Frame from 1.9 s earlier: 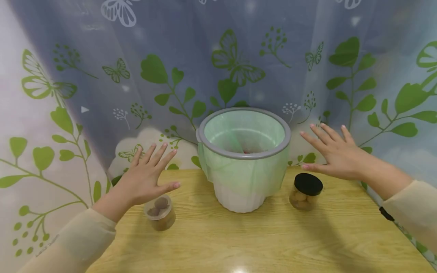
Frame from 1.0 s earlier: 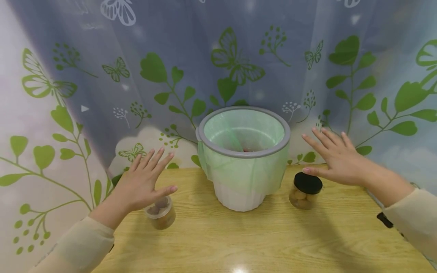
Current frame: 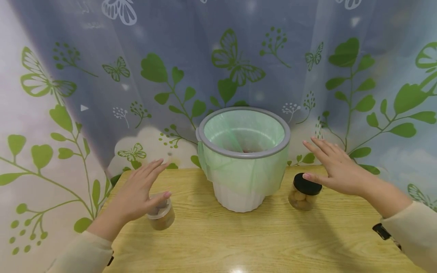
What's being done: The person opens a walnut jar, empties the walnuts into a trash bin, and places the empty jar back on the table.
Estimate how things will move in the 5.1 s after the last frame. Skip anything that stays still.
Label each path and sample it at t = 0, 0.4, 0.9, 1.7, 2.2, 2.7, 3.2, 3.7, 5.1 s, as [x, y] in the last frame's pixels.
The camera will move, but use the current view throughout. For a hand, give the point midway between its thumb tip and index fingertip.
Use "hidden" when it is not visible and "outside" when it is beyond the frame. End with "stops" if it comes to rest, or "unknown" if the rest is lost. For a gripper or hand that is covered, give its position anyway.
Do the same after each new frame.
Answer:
left hand: [172, 175] [171, 178] [168, 179] [162, 184] [162, 189] [161, 189] [162, 191] [161, 195] [161, 202]
right hand: [300, 157] [301, 157] [301, 158] [299, 162] [299, 163] [297, 167] [297, 171] [295, 175] [287, 184]

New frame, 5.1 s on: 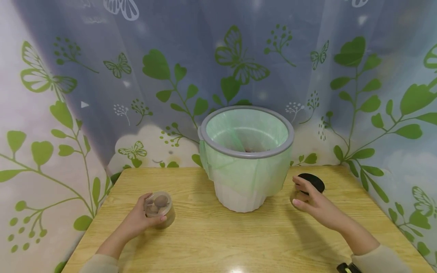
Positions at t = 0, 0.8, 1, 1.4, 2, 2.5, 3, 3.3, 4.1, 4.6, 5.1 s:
clear plastic jar of walnuts: [161, 211] [164, 212] [168, 212] [173, 210] [182, 209] [193, 209] [203, 208] [207, 207] [221, 206] [228, 207] [234, 205]
clear plastic jar lid: [158, 204] [161, 204] [164, 204] [169, 203] [177, 202] [188, 202] [198, 201] [203, 201] [215, 201] [221, 202] [227, 201]
left hand: [162, 201] [165, 200] [168, 200] [173, 199] [182, 199] [192, 199] [201, 199] [206, 199] [218, 200] [223, 199] [229, 199]
right hand: [290, 185] [285, 191] [283, 192] [280, 195] [276, 197] [274, 197] [272, 196] [270, 196] [263, 197] [260, 195] [252, 197]

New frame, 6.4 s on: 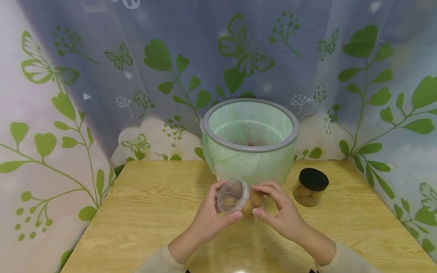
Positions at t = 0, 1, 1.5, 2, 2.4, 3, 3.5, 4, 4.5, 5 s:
clear plastic jar of walnuts: [241, 199] [246, 200] [246, 200] [249, 200] [249, 199] [249, 197] [249, 196] stops
clear plastic jar lid: [233, 196] [235, 196] [234, 197] [237, 197] [237, 196] [238, 194] [238, 192] stops

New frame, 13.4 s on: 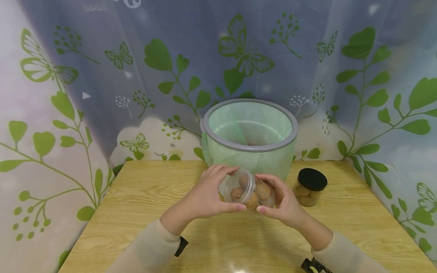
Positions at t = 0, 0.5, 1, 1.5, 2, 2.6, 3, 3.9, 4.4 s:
clear plastic jar lid: [238, 187] [237, 186] [237, 186] [237, 187] [237, 186] [236, 185] [231, 184] [225, 184] [216, 186]
left hand: [241, 184] [240, 184] [239, 182] [239, 186] [240, 184] [240, 181] [238, 178] [230, 178] [220, 182]

